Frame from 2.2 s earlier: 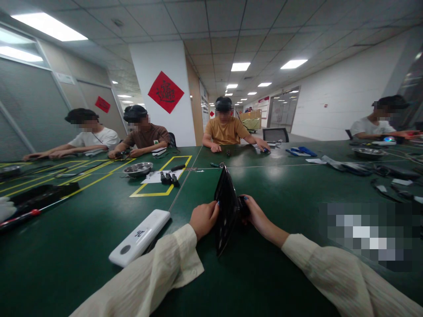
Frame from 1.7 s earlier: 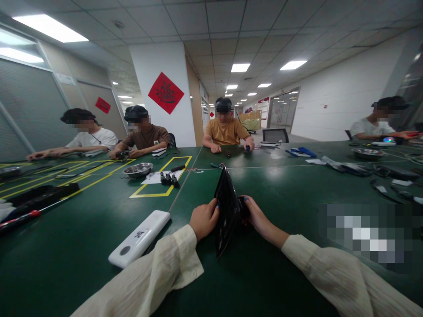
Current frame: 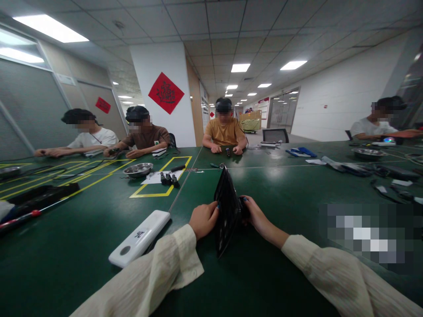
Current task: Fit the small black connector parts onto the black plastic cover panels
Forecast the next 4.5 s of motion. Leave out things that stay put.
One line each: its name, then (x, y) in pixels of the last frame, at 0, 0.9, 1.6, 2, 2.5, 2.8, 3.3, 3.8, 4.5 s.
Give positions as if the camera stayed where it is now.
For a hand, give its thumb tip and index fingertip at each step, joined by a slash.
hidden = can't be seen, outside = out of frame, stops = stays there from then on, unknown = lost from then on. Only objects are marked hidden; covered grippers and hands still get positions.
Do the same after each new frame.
left hand: (218, 207)/(218, 213) (218, 208)/(218, 208) (219, 205)/(218, 206) (218, 207)/(218, 206) (219, 206)/(216, 217) (218, 205)/(217, 204) (218, 207)/(217, 204) (219, 206)/(218, 210) (218, 205)/(217, 206)

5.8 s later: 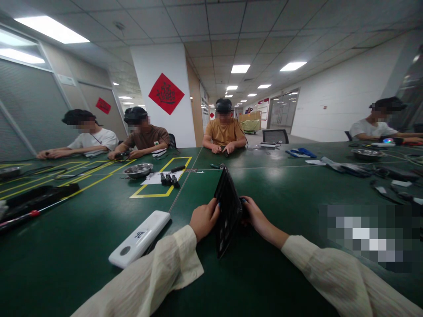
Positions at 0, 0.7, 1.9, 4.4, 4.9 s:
glossy black plastic cover panel with bracket: (227, 210) (228, 210) (227, 211) (227, 217) (225, 222)
left hand: (219, 206)/(217, 208) (219, 206)/(217, 215) (219, 205)/(217, 213) (229, 228)/(238, 221) unknown
right hand: (242, 200)/(238, 199) (242, 201)/(238, 199) (240, 203)/(238, 199) (245, 203)/(245, 187) (241, 206)/(244, 188)

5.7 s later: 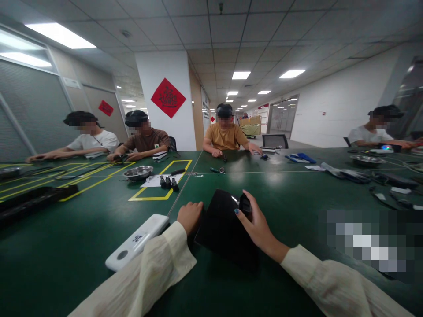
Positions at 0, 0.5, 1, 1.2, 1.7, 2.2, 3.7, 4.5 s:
glossy black plastic cover panel with bracket: (227, 229) (225, 228) (226, 226) (228, 224) (227, 215) (229, 212) (227, 208) (231, 208)
left hand: (201, 212)/(203, 211) (201, 208)/(199, 208) (209, 207)/(211, 205) (209, 206)/(209, 204) (204, 203)/(209, 204) (199, 199)/(204, 200) (201, 199)/(208, 200) (205, 200)/(207, 199)
right hand: (237, 210)/(243, 192) (229, 229)/(232, 195) (229, 244)/(225, 223) (224, 288)/(210, 257) (229, 242)/(214, 235) (228, 238)/(216, 232) (203, 232)/(201, 216) (203, 233)/(203, 215)

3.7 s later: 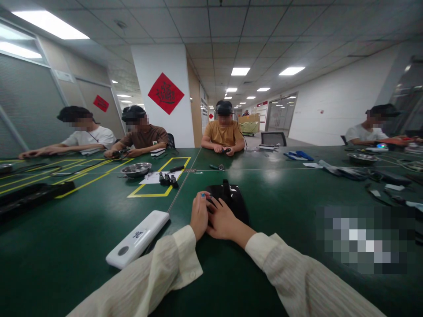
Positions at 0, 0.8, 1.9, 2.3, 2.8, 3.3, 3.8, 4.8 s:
glossy black plastic cover panel with bracket: (227, 204) (231, 205) (252, 194) (265, 191) (276, 190) (286, 188) (302, 191) (318, 191)
left hand: (202, 195)/(209, 196) (205, 196)/(208, 195) (210, 207)/(211, 199) (211, 209)/(215, 205) (211, 208)/(216, 208) (209, 208)/(213, 203) (209, 208)/(213, 204) (212, 211)/(217, 208)
right hand: (204, 229)/(201, 213) (203, 229)/(203, 212) (231, 207)/(230, 198) (246, 200)/(245, 188) (259, 194)/(260, 188) (273, 192)/(270, 189) (288, 196)/(283, 191) (302, 197)/(298, 194)

